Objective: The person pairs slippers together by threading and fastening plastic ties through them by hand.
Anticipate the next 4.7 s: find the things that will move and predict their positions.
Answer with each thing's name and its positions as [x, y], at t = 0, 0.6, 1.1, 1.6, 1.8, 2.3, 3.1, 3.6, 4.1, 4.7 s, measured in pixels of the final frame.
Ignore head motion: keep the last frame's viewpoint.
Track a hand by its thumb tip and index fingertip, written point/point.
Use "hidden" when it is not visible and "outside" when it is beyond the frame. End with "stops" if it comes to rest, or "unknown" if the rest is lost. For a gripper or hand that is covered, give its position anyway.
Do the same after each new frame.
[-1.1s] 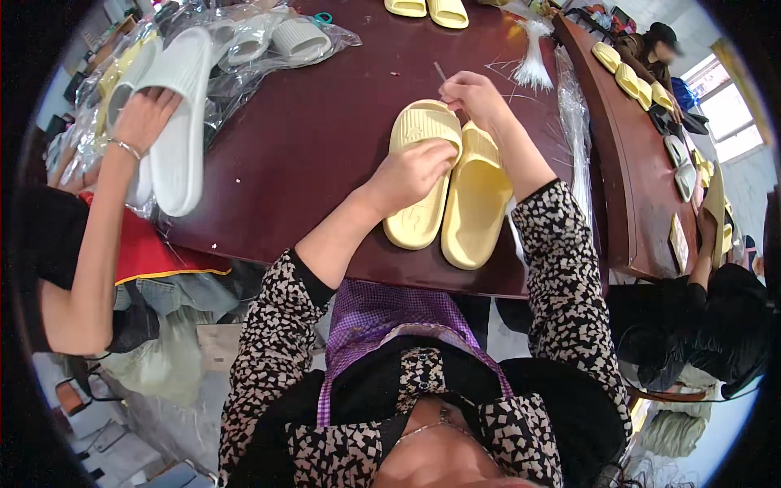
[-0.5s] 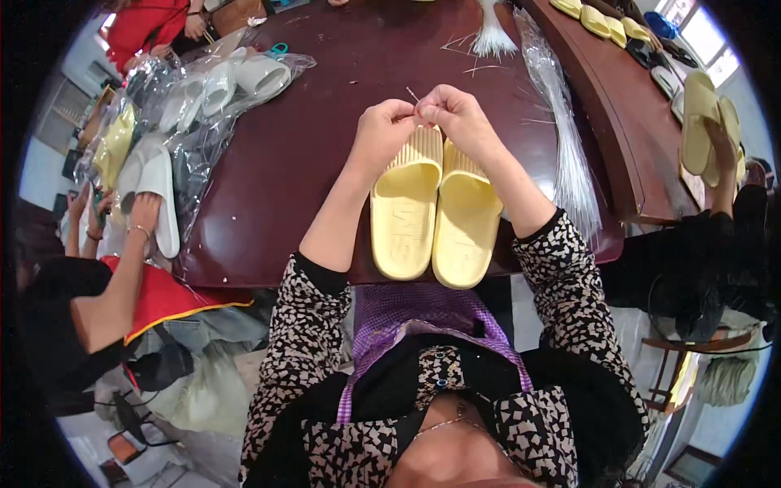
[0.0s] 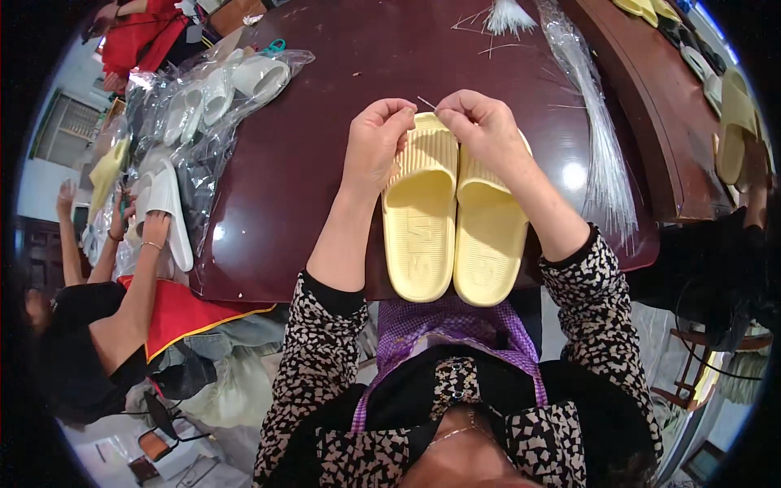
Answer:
thin plastic tie: [427, 105] [426, 114] [425, 112] [422, 112] [427, 106] [427, 115] [432, 119] [434, 125] [436, 112] hidden
left hand: [411, 109]/[414, 109] [410, 111]/[418, 113] [411, 116]/[416, 110] [410, 112]/[411, 110] [412, 112]/[413, 112] [415, 113]/[417, 111] [415, 120]/[419, 116] [421, 123]/[425, 119] [416, 105]/[410, 81] unknown
right hand: [443, 112]/[442, 116] [444, 117]/[439, 116] [442, 116]/[439, 115] [446, 120]/[447, 118] [448, 114]/[449, 113] [447, 124]/[448, 121] [446, 121]/[445, 120] [448, 125]/[450, 125] [453, 115]/[453, 112] [461, 105]/[459, 97]

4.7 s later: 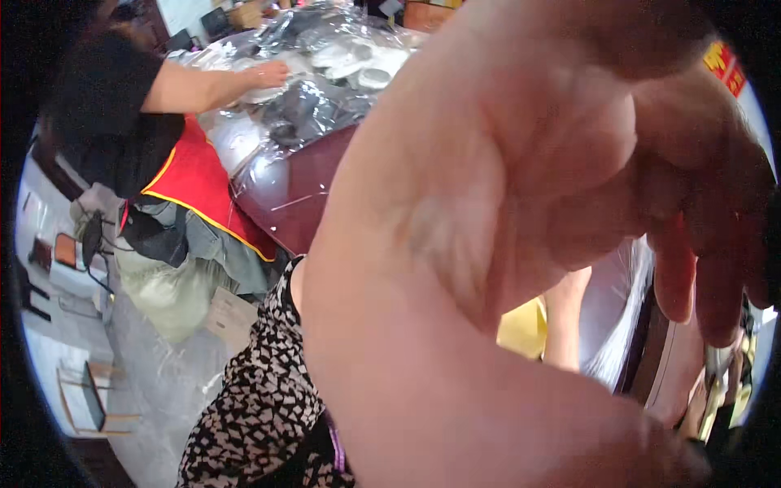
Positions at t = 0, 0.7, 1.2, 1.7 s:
yellow slipper: [468, 284] [468, 284] [468, 284] [516, 313]
yellow slipper: [525, 327] [525, 327] [518, 331] [566, 320]
light grey slipper: hidden hidden [403, 178] [420, 203]
light grey slipper: [458, 200] [458, 200] [458, 200] [479, 231]
left hand: [645, 276]/[636, 51] [470, 228]/[488, 78] [418, 193]/[412, 183] [468, 208]/[454, 198]
right hand: [551, 232]/[553, 225] [566, 262]/[570, 249] [509, 320]/[512, 298] [555, 307]/[558, 305]

